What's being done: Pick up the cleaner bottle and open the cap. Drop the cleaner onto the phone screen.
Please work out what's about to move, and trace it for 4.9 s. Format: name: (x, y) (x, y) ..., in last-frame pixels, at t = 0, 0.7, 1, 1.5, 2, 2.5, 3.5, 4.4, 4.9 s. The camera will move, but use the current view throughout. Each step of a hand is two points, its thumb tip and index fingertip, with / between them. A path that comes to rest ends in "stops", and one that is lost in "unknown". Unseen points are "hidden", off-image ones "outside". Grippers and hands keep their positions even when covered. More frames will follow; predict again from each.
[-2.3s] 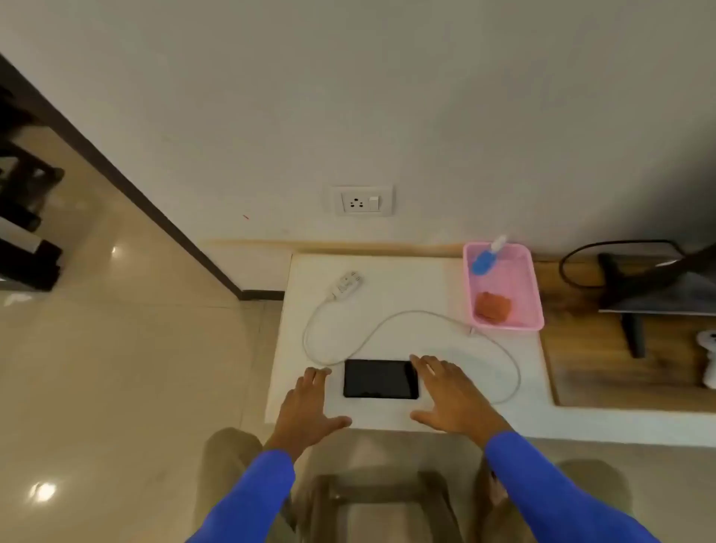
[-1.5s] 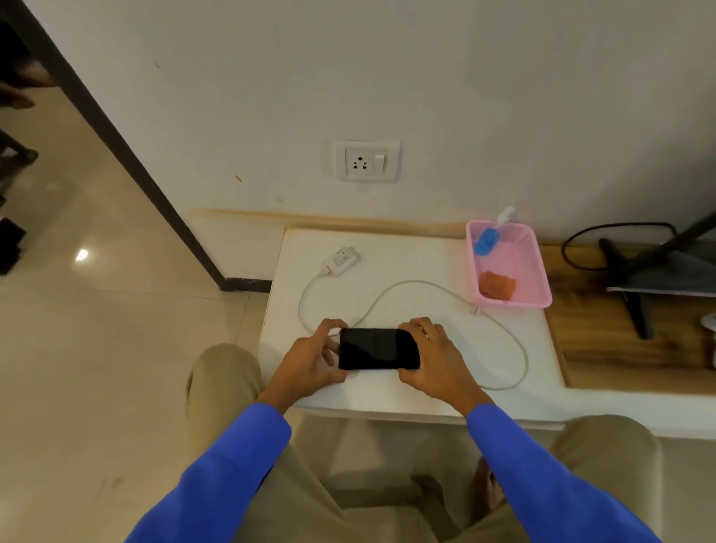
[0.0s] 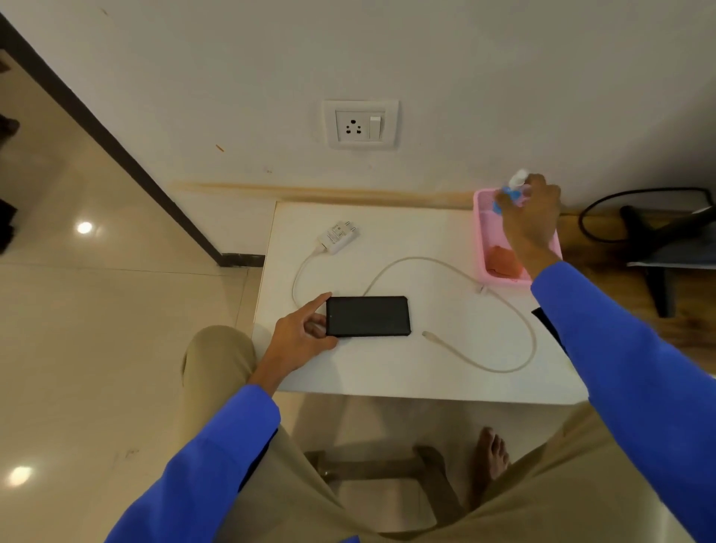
black smartphone: (368, 316) (374, 342) (375, 348) (375, 348) (375, 348) (375, 348) (375, 348) (370, 344) (368, 343)
spray bottle of blue cleaner: (508, 196) (443, 353) (433, 367) (421, 382) (433, 362) (458, 371) (444, 374) (446, 384) (407, 370)
small clear bottle cap: (520, 176) (445, 331) (413, 343) (397, 359) (413, 338) (338, 262) (345, 286) stops
left hand: (336, 341)/(328, 293) (337, 364)/(335, 317) (352, 355)/(340, 316) (396, 364)/(401, 346) (405, 333)/(409, 321) (345, 272)/(344, 260) (340, 356)/(318, 324) (343, 375)/(335, 326) (339, 376)/(334, 328)
right hand: (500, 191)/(522, 184) (431, 343)/(449, 321) (410, 368)/(422, 341) (399, 386)/(408, 356) (422, 357)/(425, 336) (449, 361)/(454, 323) (430, 370)/(436, 335) (428, 385)/(441, 347) (396, 380)/(404, 331)

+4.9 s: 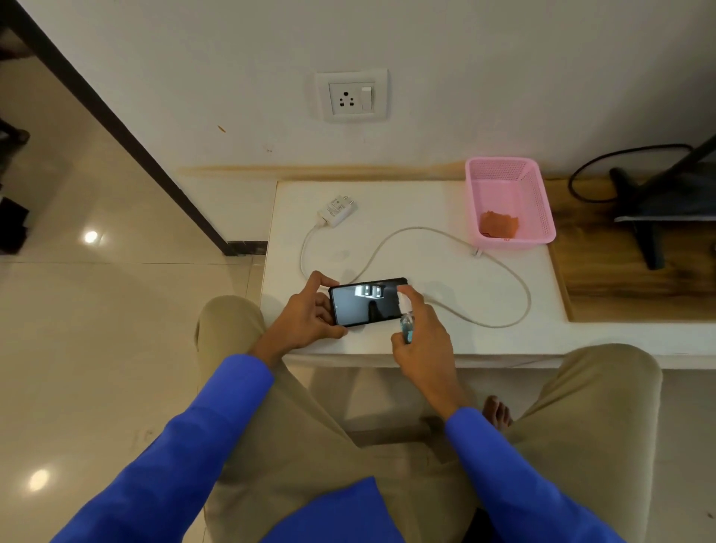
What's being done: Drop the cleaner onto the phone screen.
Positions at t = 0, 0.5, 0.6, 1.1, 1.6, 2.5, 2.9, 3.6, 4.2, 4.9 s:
spray bottle of blue cleaner: (407, 325) (373, 312) (373, 311) (391, 308) (418, 311) (463, 335) (458, 333) (460, 331) (459, 332) (451, 339)
small clear bottle cap: (346, 254) (346, 254) (346, 254) (346, 254) (346, 254) (346, 254) (346, 254) (346, 254) (387, 270) (403, 287)
left hand: (344, 334)/(337, 290) (343, 334)/(334, 290) (342, 333)/(334, 291) (340, 334)/(334, 291) (340, 336)/(334, 293) (336, 342)/(333, 298) (347, 330)/(327, 286) (367, 274)/(361, 256) (396, 268)/(389, 269) (397, 273)/(411, 289)
right hand: (397, 334)/(402, 285) (379, 324)/(373, 276) (380, 325)/(374, 277) (398, 322)/(395, 272) (421, 325)/(419, 276) (446, 334)/(469, 292) (434, 334)/(456, 308) (436, 334)/(454, 309) (433, 333)/(451, 307) (425, 337)/(441, 302)

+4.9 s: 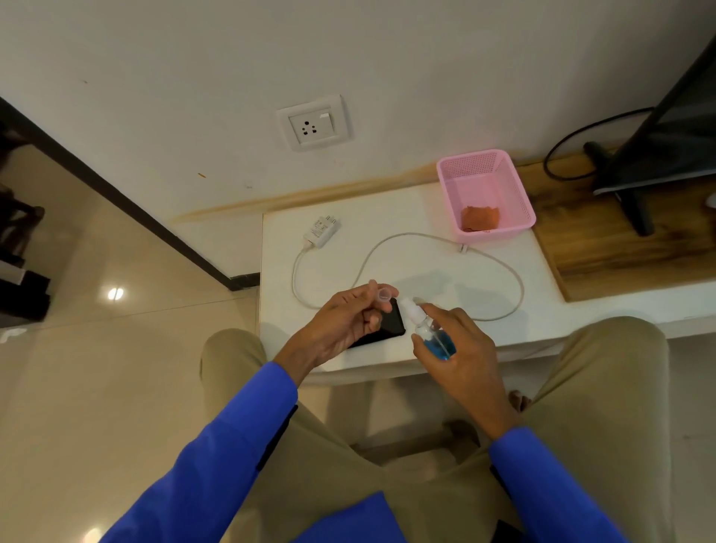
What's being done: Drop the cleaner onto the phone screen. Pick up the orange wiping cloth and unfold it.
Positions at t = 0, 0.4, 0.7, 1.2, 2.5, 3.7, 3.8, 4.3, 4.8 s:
spray bottle of blue cleaner: (435, 339) (427, 341) (430, 338) (429, 313) (454, 179) stops
small clear bottle cap: (384, 296) (388, 297) (407, 311) (408, 282) (461, 150) (454, 152) stops
orange wiping cloth: (479, 218) (479, 218) (479, 218) (479, 218) (479, 218) (458, 201) (437, 215) (368, 323) (359, 308)
left hand: (376, 282)/(394, 296) (387, 285)/(402, 299) (399, 297)/(404, 290) (366, 246)/(411, 269) (281, 288)/(320, 309) (283, 288)/(316, 304) (293, 286)/(318, 304) (348, 308)/(361, 303) (346, 305)/(352, 303)
right hand: (414, 341)/(423, 305) (410, 342)/(417, 308) (416, 341)/(423, 306) (410, 316)/(423, 286) (451, 174)/(462, 164) (460, 196)/(460, 194) (446, 210)/(441, 204) (373, 307)/(362, 304) (369, 316)/(369, 314)

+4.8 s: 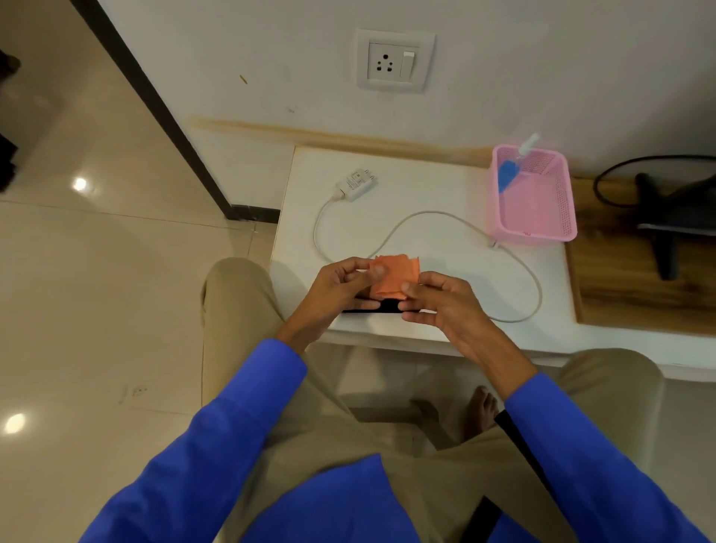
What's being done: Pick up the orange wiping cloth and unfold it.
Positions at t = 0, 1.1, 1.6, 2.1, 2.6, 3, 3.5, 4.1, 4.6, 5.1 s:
orange wiping cloth: (394, 277) (405, 268) (406, 272) (413, 273) (426, 275) (426, 268) (411, 280) (411, 274) (412, 280) (407, 274)
left hand: (383, 270)/(385, 269) (372, 261)/(379, 261) (396, 281)/(403, 276) (393, 291)/(390, 264) (394, 292)/(394, 281) (385, 279)/(390, 285) (384, 277)/(383, 276) (382, 275)/(379, 267) (396, 271)/(401, 262) (397, 282)/(404, 253)
right hand: (404, 287)/(401, 285) (422, 277)/(417, 270) (434, 256)/(425, 254) (456, 262)/(456, 247) (454, 267)/(454, 272) (459, 255)/(454, 260) (444, 274)/(441, 264) (441, 279)/(443, 272) (427, 280)/(425, 267) (419, 274)/(413, 255)

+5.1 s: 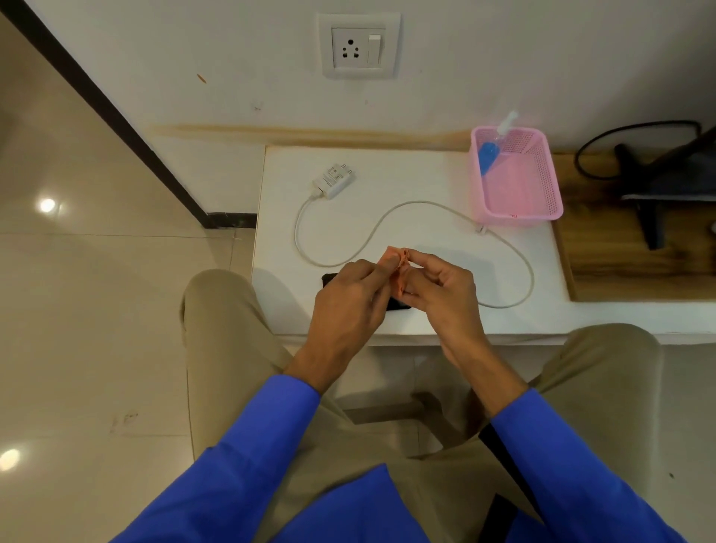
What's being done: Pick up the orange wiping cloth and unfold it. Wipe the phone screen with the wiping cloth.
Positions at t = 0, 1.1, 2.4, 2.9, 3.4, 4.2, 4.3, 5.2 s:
black smartphone: (390, 300) (390, 300) (390, 300) (372, 290) (372, 285) (389, 278) (388, 278) (381, 281)
orange wiping cloth: (396, 270) (404, 292) (404, 285) (461, 279) (452, 283) (454, 274) (462, 276) (395, 273)
left hand: (386, 280)/(391, 248) (381, 278)/(388, 277) (393, 298)/(388, 286) (360, 303)/(322, 273) (351, 318)/(331, 274) (364, 322)/(353, 276) (364, 322)/(352, 277) (371, 319)/(352, 273)
right hand: (408, 269)/(400, 249) (415, 267)/(403, 273) (412, 282)/(416, 278) (468, 280)/(471, 272) (458, 280)/(458, 277) (461, 272)/(462, 263) (472, 272)/(474, 268) (391, 292)/(400, 260)

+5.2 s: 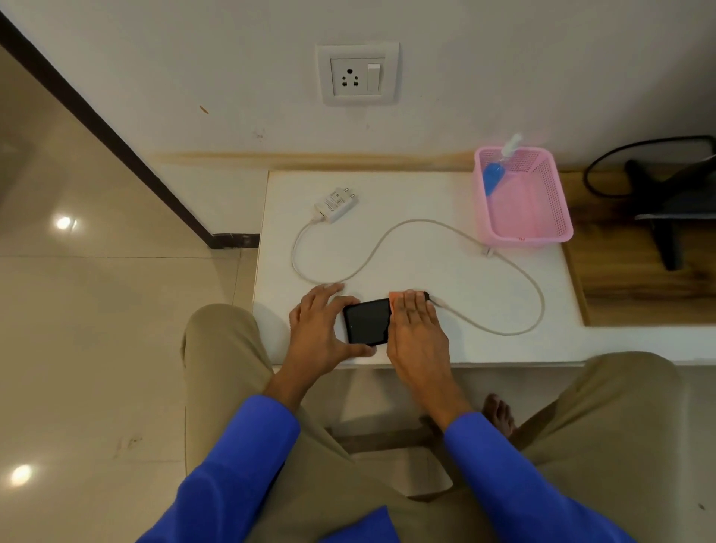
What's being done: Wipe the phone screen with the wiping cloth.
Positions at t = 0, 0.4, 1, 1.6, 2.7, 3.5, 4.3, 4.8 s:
black smartphone: (381, 320) (390, 315) (395, 314) (392, 315) (393, 317) (395, 316) (387, 304) (391, 301)
orange wiping cloth: (399, 299) (386, 327) (352, 317) (359, 326) (370, 331) (484, 285) (469, 274) (404, 316)
left hand: (375, 348)/(355, 300) (377, 347)/(355, 299) (362, 334)/(353, 299) (369, 341)/(355, 299) (372, 346)/(354, 298) (388, 347)/(369, 295) (385, 327)/(372, 284) (396, 327)/(377, 283)
right hand: (395, 319)/(405, 286) (403, 368)/(390, 329) (354, 337)/(348, 307) (367, 354)/(359, 321) (377, 363)/(369, 325) (497, 285)/(489, 281) (478, 272)/(478, 268) (414, 344)/(408, 314)

